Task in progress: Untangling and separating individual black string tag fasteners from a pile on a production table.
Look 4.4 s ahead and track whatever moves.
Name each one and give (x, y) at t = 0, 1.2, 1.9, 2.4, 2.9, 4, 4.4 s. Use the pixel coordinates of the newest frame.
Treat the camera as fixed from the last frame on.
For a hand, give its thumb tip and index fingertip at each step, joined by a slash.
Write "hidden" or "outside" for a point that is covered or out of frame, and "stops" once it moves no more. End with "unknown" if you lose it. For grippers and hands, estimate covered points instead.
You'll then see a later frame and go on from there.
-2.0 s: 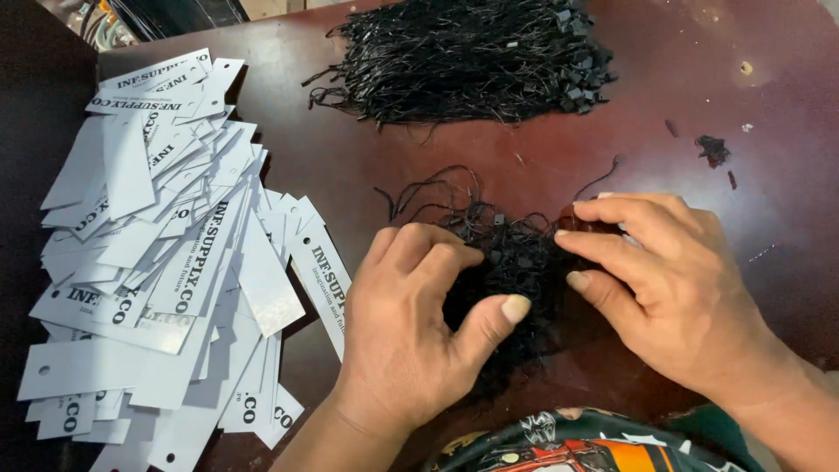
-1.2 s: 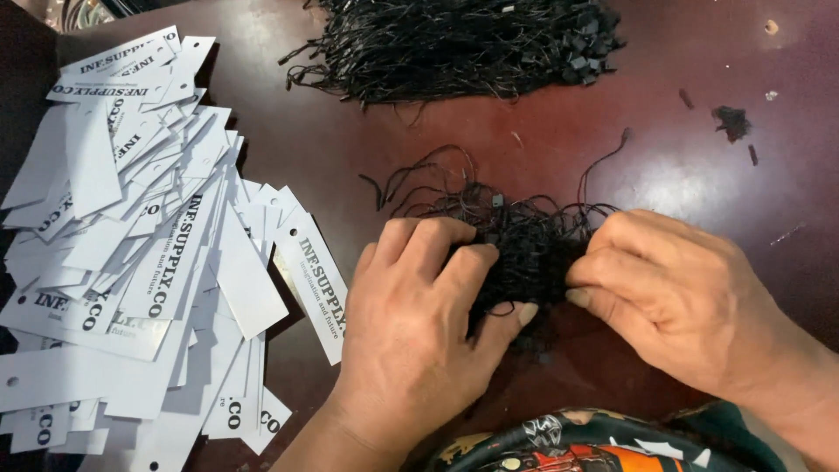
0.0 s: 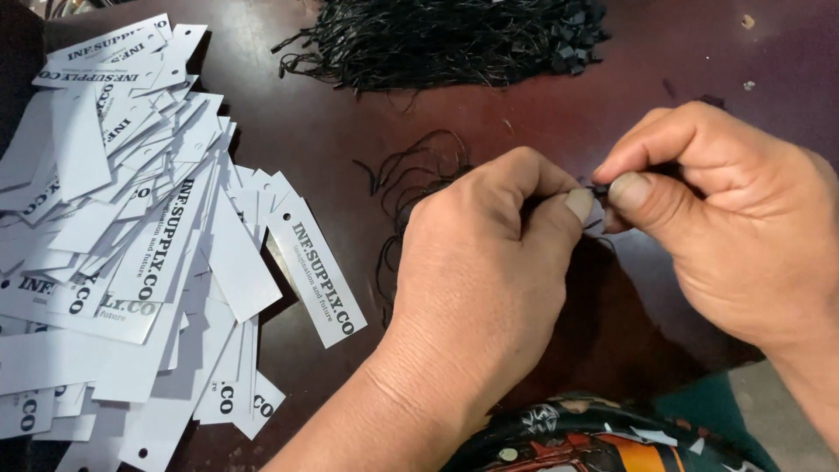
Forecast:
black string tag fastener: (596, 191) (590, 159) (542, 169) (522, 172) (530, 177) (529, 162) (514, 144)
left hand: (577, 197)/(579, 232) (550, 188)/(534, 233) (500, 170)/(498, 216) (448, 151)/(450, 211) (474, 172)/(466, 227) (400, 195)/(428, 199) (369, 177)/(374, 208)
right hand: (605, 178)/(605, 175) (644, 127)/(655, 123) (585, 148)/(590, 152) (580, 151)/(589, 151) (581, 150)/(588, 155) (640, 116)/(650, 107) (664, 111)/(664, 100)

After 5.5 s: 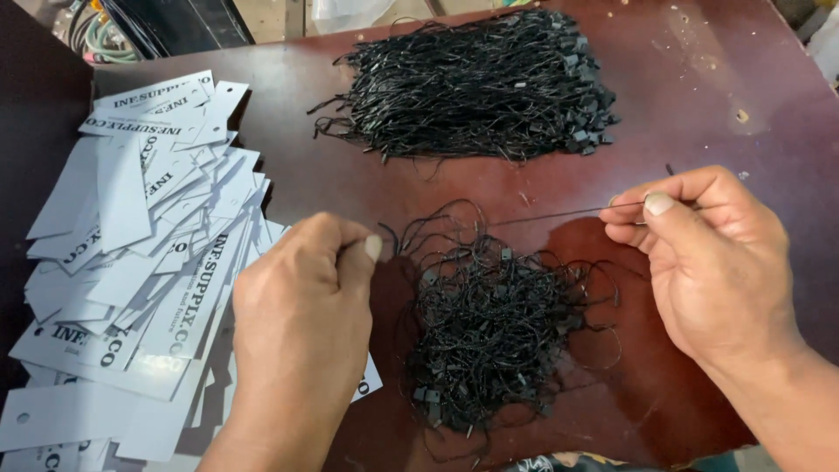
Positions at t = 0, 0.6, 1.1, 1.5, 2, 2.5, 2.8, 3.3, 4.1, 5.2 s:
black string tag fastener: (511, 222) (505, 205) (504, 66) (496, 75) hidden hidden hidden hidden hidden hidden
left hand: (366, 241)/(367, 256) (341, 213)/(363, 223) (369, 92)/(360, 110) (381, 81)/(379, 96) (361, 100)/(360, 87) (493, 305)/(479, 286) (505, 322)/(483, 298) (506, 315)/(482, 332) (483, 286)/(486, 281) (569, 270)/(567, 300)
right hand: (650, 201)/(642, 204) (643, 193)/(641, 191) (639, 40)/(671, 70) (606, 61)/(660, 67) (625, 47)/(649, 64) (552, 319)/(549, 296) (558, 351)/(564, 317) (550, 326)/(560, 331) (548, 369)/(551, 370) (600, 203)/(588, 197)

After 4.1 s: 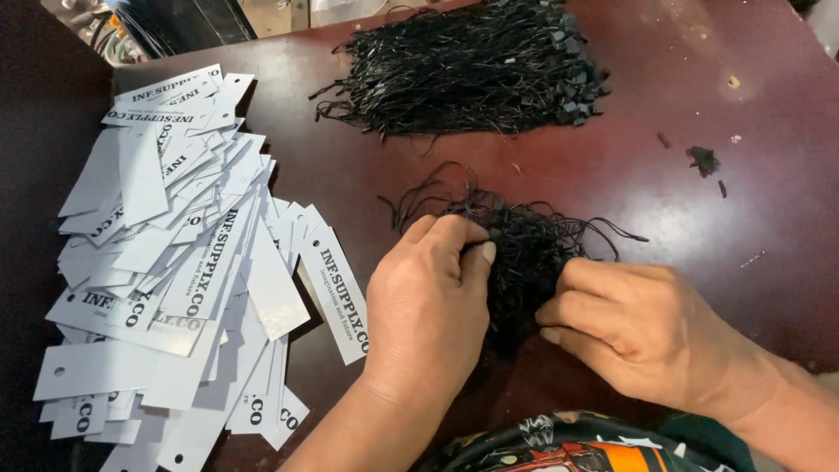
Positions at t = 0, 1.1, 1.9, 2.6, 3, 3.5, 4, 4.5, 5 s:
black string tag fastener: hidden (565, 184) (522, 184) (520, 198) (511, 188) (500, 84) (481, 62) hidden hidden
left hand: (479, 247)/(482, 245) (551, 211)/(551, 240) (446, 193)/(459, 232) (412, 234)/(428, 248) (384, 212)/(385, 255) (372, 109)/(362, 134) (355, 86)/(358, 94) (363, 91)/(365, 102) (461, 288)/(462, 265)
right hand: (542, 324)/(546, 325) (587, 161)/(576, 156) (599, 168)/(595, 159) (620, 161)/(617, 165) (631, 155)/(629, 159) (631, 51)/(629, 52) (622, 25)/(660, 31) (600, 27)/(593, 18) (595, 267)/(584, 248)

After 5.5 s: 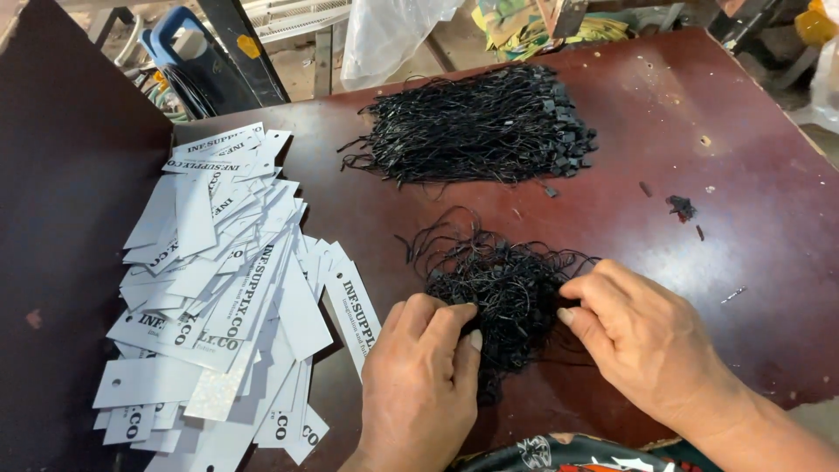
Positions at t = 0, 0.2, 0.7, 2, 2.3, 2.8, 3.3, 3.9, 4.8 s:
black string tag fastener: hidden hidden (559, 305) (515, 234) (525, 221) (524, 233) (516, 219) (515, 220) (497, 201)
left hand: (471, 333)/(470, 310) (472, 332)/(471, 310) (471, 327)/(467, 301) (529, 253)/(495, 182) (517, 241)/(525, 256) (492, 249)/(487, 265) (496, 229)/(486, 239) (494, 239)/(494, 244) (380, 235)/(407, 247)
right hand: (568, 305)/(569, 297) (568, 305)/(584, 317) (584, 307)/(598, 310) (518, 226)/(519, 211) (544, 197)/(547, 189) (554, 191)/(558, 194) (543, 213)/(548, 215) (548, 211)/(555, 210) (599, 182)/(599, 184)

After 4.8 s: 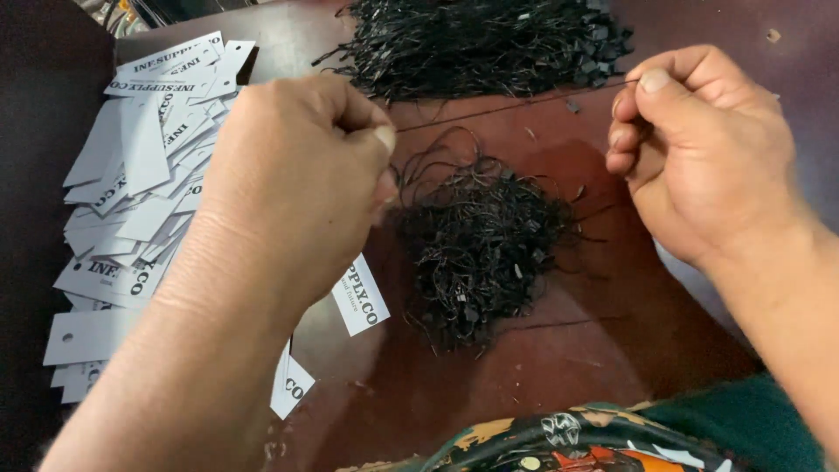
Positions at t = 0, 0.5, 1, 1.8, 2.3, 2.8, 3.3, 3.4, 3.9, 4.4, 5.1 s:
black string tag fastener: (514, 105) (499, 32) (501, 11) hidden hidden hidden hidden hidden hidden hidden hidden
black string tag fastener: hidden hidden hidden hidden hidden hidden hidden hidden (583, 213) (591, 188) (579, 152)
left hand: (365, 148)/(398, 163) (351, 68)/(343, 105) (364, 52)/(362, 72) (374, 156)/(368, 142) (468, 247)/(461, 232) (467, 248)/(462, 239) (469, 250)/(461, 242) (469, 249)/(461, 241) (470, 249)/(465, 236) (594, 196)/(567, 50) (530, 159)/(528, 180)
right hand: (643, 82)/(644, 83) outside/(643, 2) outside (688, 72)/(675, 51) (571, 211)/(571, 204) (577, 207)/(587, 212) (604, 202)/(587, 193) (607, 203)/(587, 183) (607, 213)/(608, 207) (592, 157)/(579, 145) (617, 145)/(627, 135)

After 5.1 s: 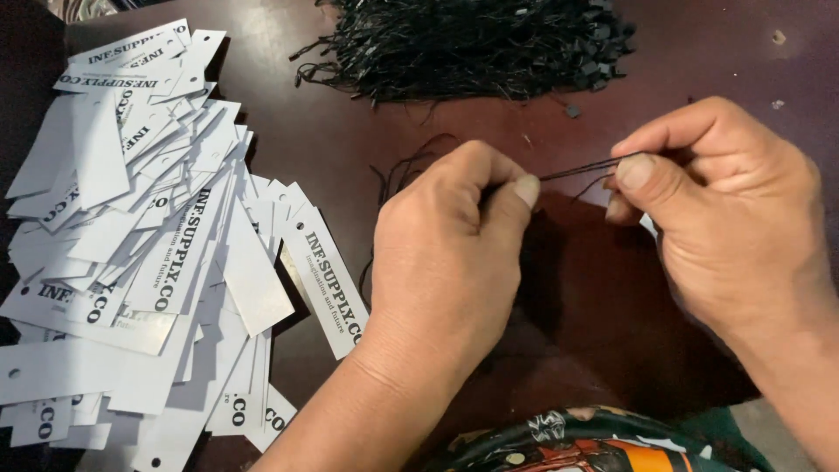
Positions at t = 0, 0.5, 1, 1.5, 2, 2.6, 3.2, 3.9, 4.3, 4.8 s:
black string tag fastener: (574, 170) (542, 187) (544, 183) (577, 150) (612, 129) (573, 156) (570, 173) (613, 165) (625, 162) (606, 172)
left hand: (523, 182)/(520, 203) (485, 166)/(495, 204) (423, 83)/(447, 89) (544, 138)/(536, 155) (581, 114)/(573, 154) (511, 159)/(501, 194) (584, 196)/(582, 79) (614, 198)/(602, 129) (597, 200)/(572, 239) (523, 228)/(532, 248)
right hand: (613, 161)/(624, 151) (600, 199)/(605, 189) (598, 187)/(626, 175) (597, 152)/(590, 120) (660, 71)/(682, 49) (634, 122)/(669, 111) (587, 147)/(623, 140) (618, 134)/(636, 128) (676, 105)/(679, 106) (681, 104)/(686, 102)

